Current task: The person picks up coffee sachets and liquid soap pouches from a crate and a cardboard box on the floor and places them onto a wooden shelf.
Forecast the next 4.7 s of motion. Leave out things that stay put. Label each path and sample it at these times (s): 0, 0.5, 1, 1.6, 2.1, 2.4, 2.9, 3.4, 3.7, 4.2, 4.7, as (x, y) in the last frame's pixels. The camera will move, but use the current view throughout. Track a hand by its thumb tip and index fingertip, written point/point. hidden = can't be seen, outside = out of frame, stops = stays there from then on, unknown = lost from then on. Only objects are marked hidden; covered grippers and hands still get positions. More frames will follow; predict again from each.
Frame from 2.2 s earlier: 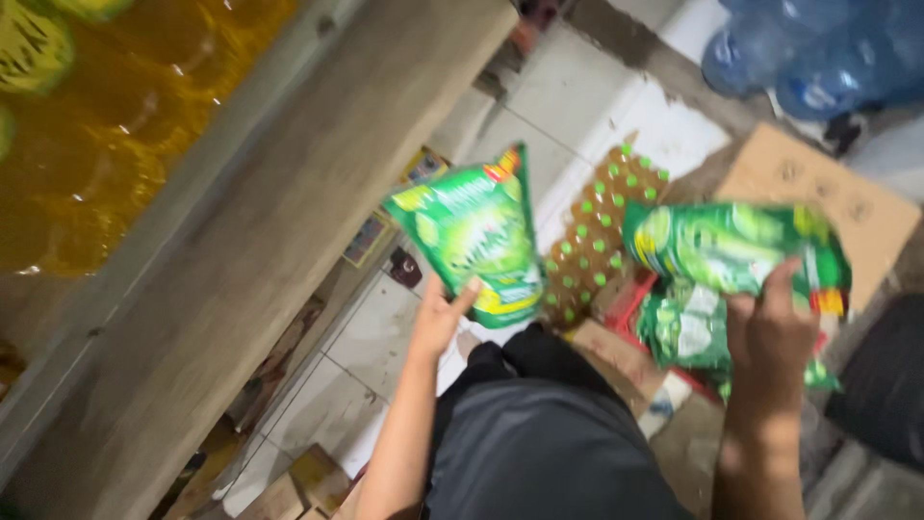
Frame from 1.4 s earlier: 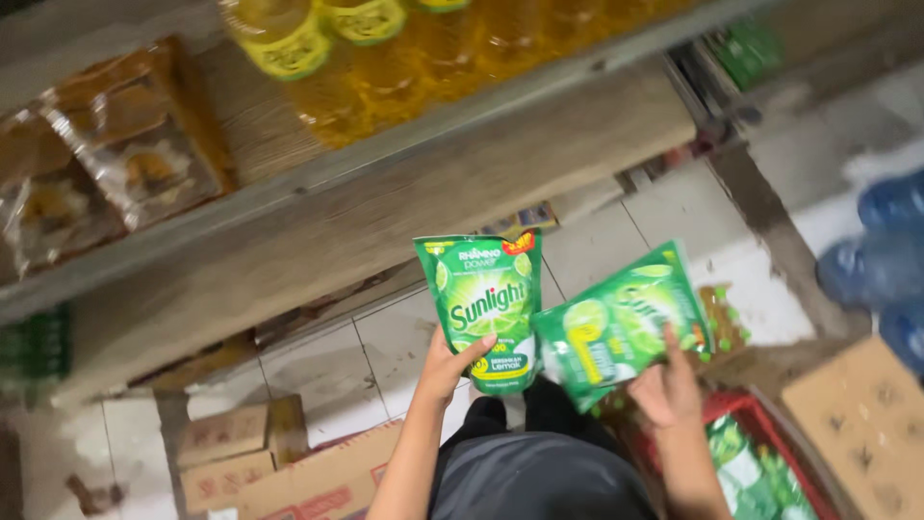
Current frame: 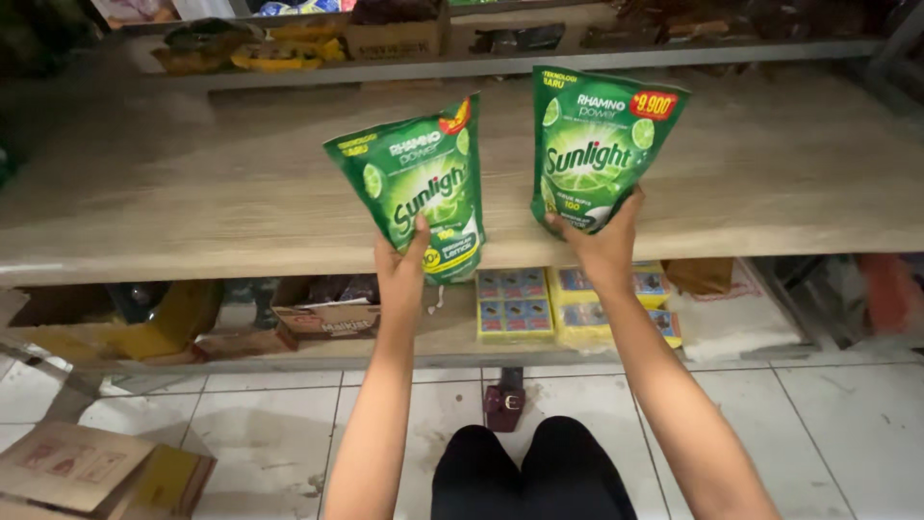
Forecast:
green Sunlight soap pouch: (595, 152) (632, 145) (599, 108) (596, 101) (631, 99) (620, 100) (611, 103) (611, 109) (601, 100) (591, 98) (585, 30)
green Sunlight soap pouch: (423, 195) (412, 199) (416, 194) (413, 199) (413, 199) (413, 198) (412, 195) (415, 190) (405, 188) (400, 190) (426, 171)
left hand: (423, 219)/(419, 206) (423, 223)/(412, 209) (431, 222)/(406, 205) (429, 225)/(403, 207) (429, 226)/(408, 209) (428, 225)/(406, 209) (429, 222)/(406, 205) (429, 213)/(410, 197) (422, 218)/(398, 201) (417, 219)/(397, 202) (436, 203)/(415, 183)
right hand: (548, 213)/(619, 172) (585, 216)/(667, 164) (572, 183)/(627, 112) (581, 152)/(630, 118) (590, 145)/(611, 121) (584, 154)/(643, 105) (646, 112)/(651, 97) (650, 120)/(632, 112) (638, 114)/(629, 115) (630, 121)/(611, 125) (536, 208)/(565, 155)

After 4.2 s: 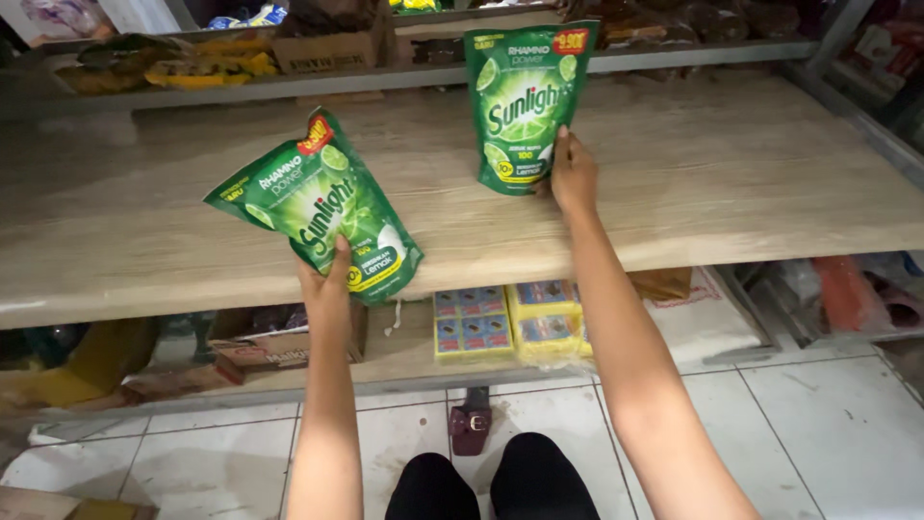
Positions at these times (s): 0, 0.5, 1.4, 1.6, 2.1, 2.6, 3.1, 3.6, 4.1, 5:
green Sunlight soap pouch: (524, 108) (509, 37) stops
green Sunlight soap pouch: (323, 211) (351, 189) (516, 159) (517, 153) (522, 140) (521, 141) (542, 136) (465, 75) stops
left hand: (342, 241)/(324, 223) (359, 223)/(342, 203) (516, 209)/(461, 175) (504, 199)/(464, 171) (514, 219)/(468, 167) (525, 213)/(467, 159) (543, 205)/(493, 157) (666, 224)/(619, 119) outside outside
right hand: (564, 131)/(549, 134) (457, 226)/(487, 170) (512, 239)/(559, 165) (512, 238)/(584, 163) (524, 221)/(567, 133) (520, 226)/(580, 147) (543, 216)/(618, 145) (641, 242)/(799, 166) unknown

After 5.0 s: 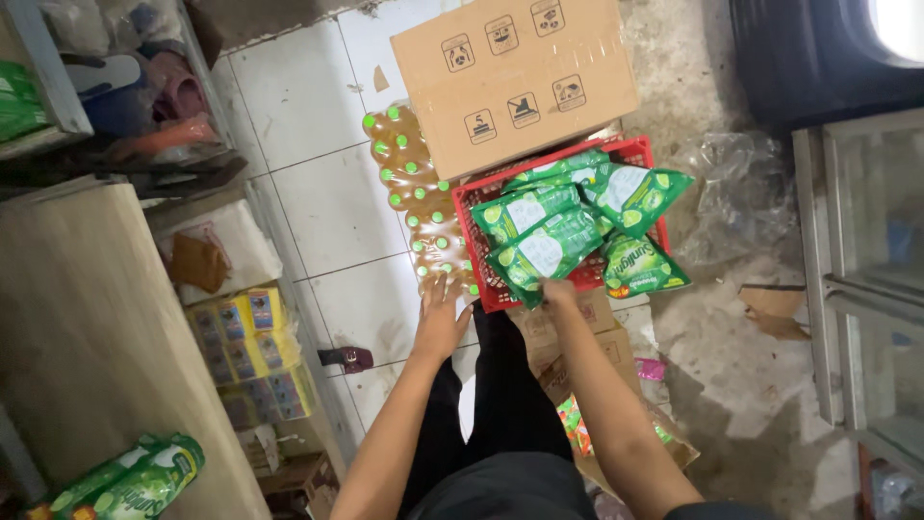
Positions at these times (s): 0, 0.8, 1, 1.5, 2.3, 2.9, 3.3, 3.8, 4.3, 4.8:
green Sunlight soap pouch: (549, 253) (499, 279) (484, 272) (385, 326) (389, 317) (291, 506) outside outside (224, 476) (266, 455)
green Sunlight soap pouch: (520, 212) (520, 212) (520, 212) (538, 212) (542, 227) (349, 405) outside outside (193, 440) (124, 499)
left hand: (470, 308)/(457, 276) (475, 314)/(462, 254) (444, 316)/(469, 264) (380, 358)/(370, 325) (384, 362)/(378, 330) (305, 513)/(293, 484) outside outside (221, 478)/(186, 478) (256, 462)/(228, 470)
right hand: (533, 273)/(537, 282) (523, 276)/(520, 287) (506, 270)/(505, 280) (499, 253)/(533, 201) (571, 245)/(564, 229) (403, 359)/(377, 358) outside outside (229, 372)/(214, 365) (93, 385)/(88, 382)

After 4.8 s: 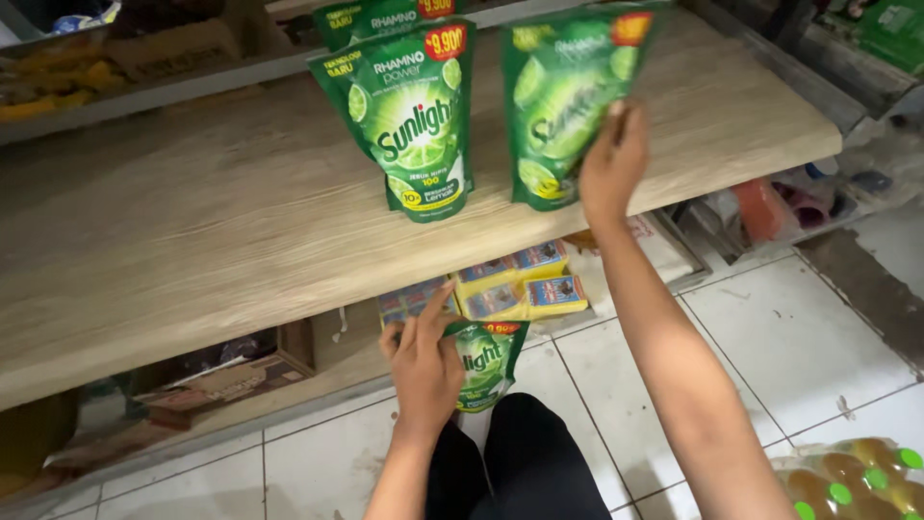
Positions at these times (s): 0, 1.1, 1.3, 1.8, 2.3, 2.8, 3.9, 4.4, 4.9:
green Sunlight soap pouch: (484, 361) (504, 340) (515, 313) (625, 257) (589, 87) (554, 89) (548, 137) stops
green Sunlight soap pouch: (569, 110) (525, 60) (574, 10) stops
left hand: (443, 335)/(451, 295) (469, 309)/(490, 261) (476, 274)/(499, 259) (592, 240)/(630, 210) (507, 180)/(411, 129) (484, 195)/(435, 141) (544, 238)/(561, 187) outside outside
right hand: (623, 100)/(615, 99) (501, 138)/(572, 75) (559, 164)/(584, 143) (563, 287)/(632, 230) (565, 141)/(613, 90) (529, 176)/(602, 94) (610, 232)/(689, 155) outside outside

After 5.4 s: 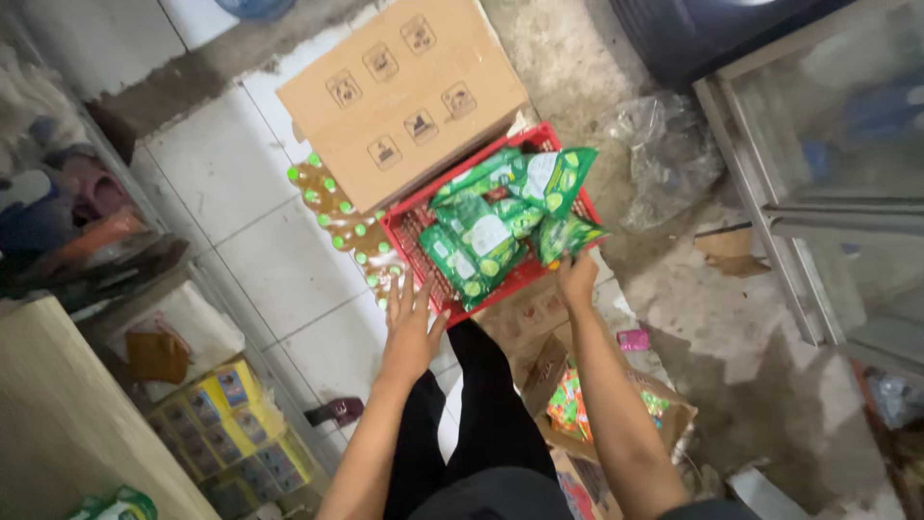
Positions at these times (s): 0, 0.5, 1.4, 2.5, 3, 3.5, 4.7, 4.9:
green Sunlight soap pouch: (567, 238) (471, 329) (316, 384) outside outside outside outside outside
green Sunlight soap pouch: (556, 178) (556, 178) (504, 214) outside outside outside outside outside
left hand: (447, 313)/(431, 275) (462, 357)/(457, 312) (347, 392)/(333, 375) outside outside outside outside outside
right hand: (563, 250)/(567, 251) (528, 314)/(520, 309) (541, 236)/(524, 232) outside outside outside outside outside

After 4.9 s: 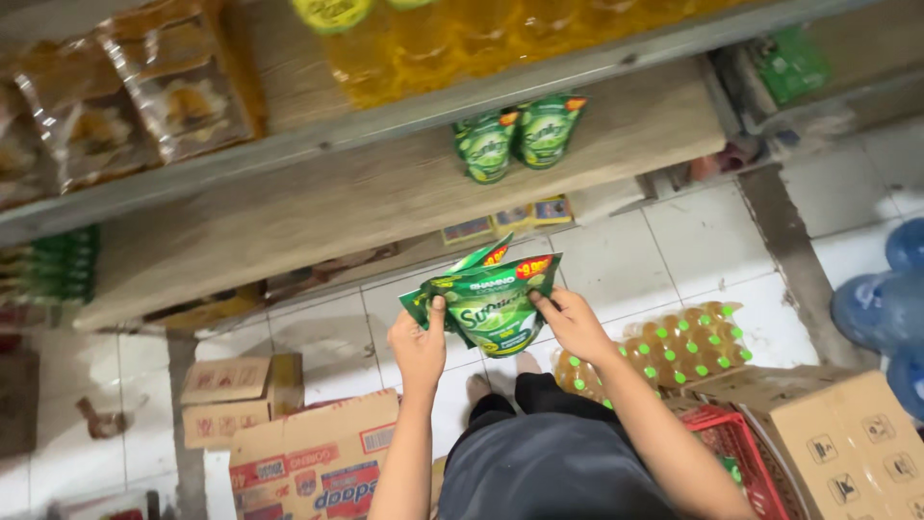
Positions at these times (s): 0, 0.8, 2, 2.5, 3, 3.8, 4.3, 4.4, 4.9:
green Sunlight soap pouch: (448, 282) (560, 261) (631, 187) (601, 204) (617, 215) (657, 219) (650, 217) (648, 218) (679, 184)
green Sunlight soap pouch: (500, 305) (816, 218) (708, 114) (664, 140) (686, 123) (678, 127) (650, 108) (659, 113) (659, 113)
left hand: (437, 302)/(436, 306) (541, 247)/(537, 271) (619, 174)/(612, 181) (587, 193)/(584, 197) (604, 204)/(601, 209) (644, 208)/(639, 215) (635, 207)/(631, 214) (633, 207)/(632, 215) (676, 176)/(668, 178)
right hand: (535, 297)/(528, 300) (800, 252)/(780, 250) (705, 120)/(694, 117) (666, 131)/(661, 121) (689, 105)/(681, 103) (642, 141)/(665, 110) (614, 130)/(638, 97) (623, 130)/(650, 96) (659, 216)/(672, 179)

